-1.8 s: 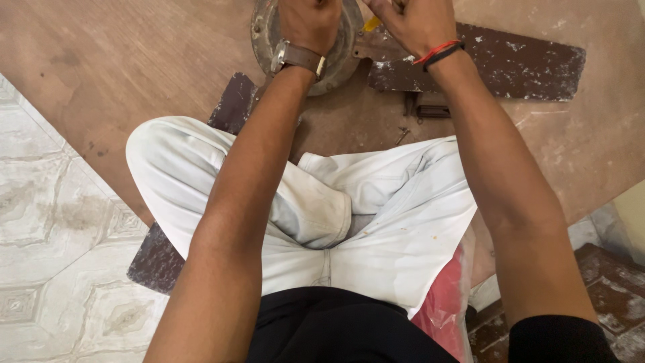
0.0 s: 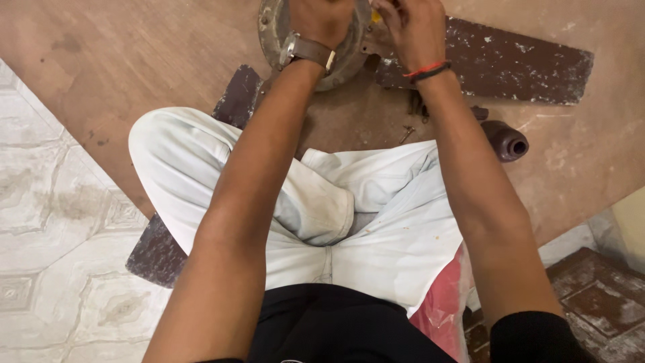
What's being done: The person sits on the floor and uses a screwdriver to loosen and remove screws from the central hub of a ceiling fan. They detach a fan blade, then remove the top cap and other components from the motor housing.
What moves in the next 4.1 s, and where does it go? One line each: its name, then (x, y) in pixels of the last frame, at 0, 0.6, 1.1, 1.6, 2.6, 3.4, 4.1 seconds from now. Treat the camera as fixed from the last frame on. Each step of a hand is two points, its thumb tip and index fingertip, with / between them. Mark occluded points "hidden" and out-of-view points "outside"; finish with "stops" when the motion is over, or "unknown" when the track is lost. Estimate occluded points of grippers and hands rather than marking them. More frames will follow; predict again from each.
yellow-handled screwdriver: (376, 16) (379, 18) (379, 16) (377, 22) (378, 26) (378, 29) (383, 20)
right hand: (379, 3)/outside (386, 11)/outside (390, 10)/(390, 1) (383, 13)/(395, 5) (380, 10)/(409, 28) (378, 9)/(400, 27) (388, 6)/outside

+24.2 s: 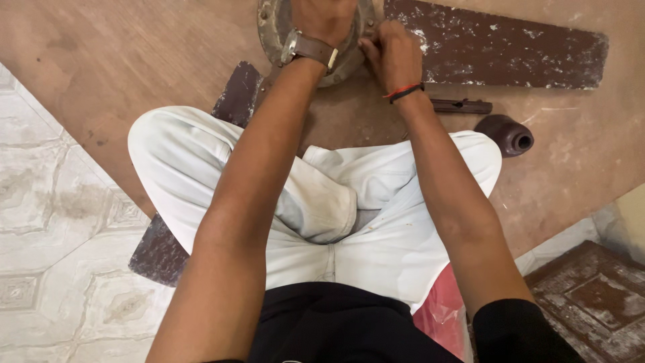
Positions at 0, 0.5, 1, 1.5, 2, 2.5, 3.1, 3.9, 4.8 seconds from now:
yellow-handled screwdriver: hidden (390, 94) (368, 103) (405, 20) (389, 31) stops
right hand: (363, 41)/(377, 40) (401, 71)/(397, 56) (371, 105)/(377, 91) (416, 26)/outside (402, 34)/(403, 11) (403, 35)/(402, 12) (402, 29)/(408, 11) (404, 30)/(404, 18) (406, 27)/(408, 21)

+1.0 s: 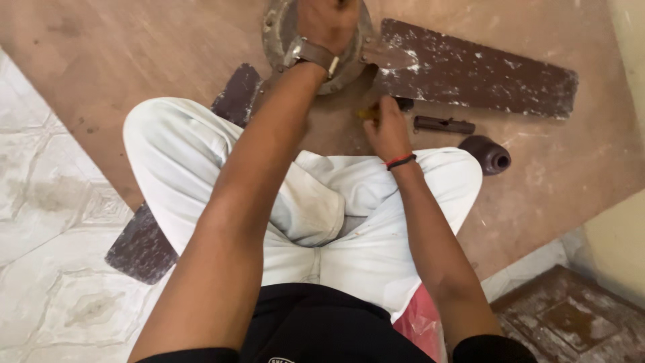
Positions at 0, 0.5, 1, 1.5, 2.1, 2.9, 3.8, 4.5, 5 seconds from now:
yellow-handled screwdriver: (368, 115) (406, 40) (392, 49) stops
right hand: (371, 118)/(377, 104) (416, 46)/(431, 20) (403, 52)/(405, 31) (404, 53)/(404, 32) (403, 47)/(409, 32) (405, 49)/(406, 38) (407, 46)/(410, 41) (405, 46)/(411, 44) (403, 52)/(412, 48)

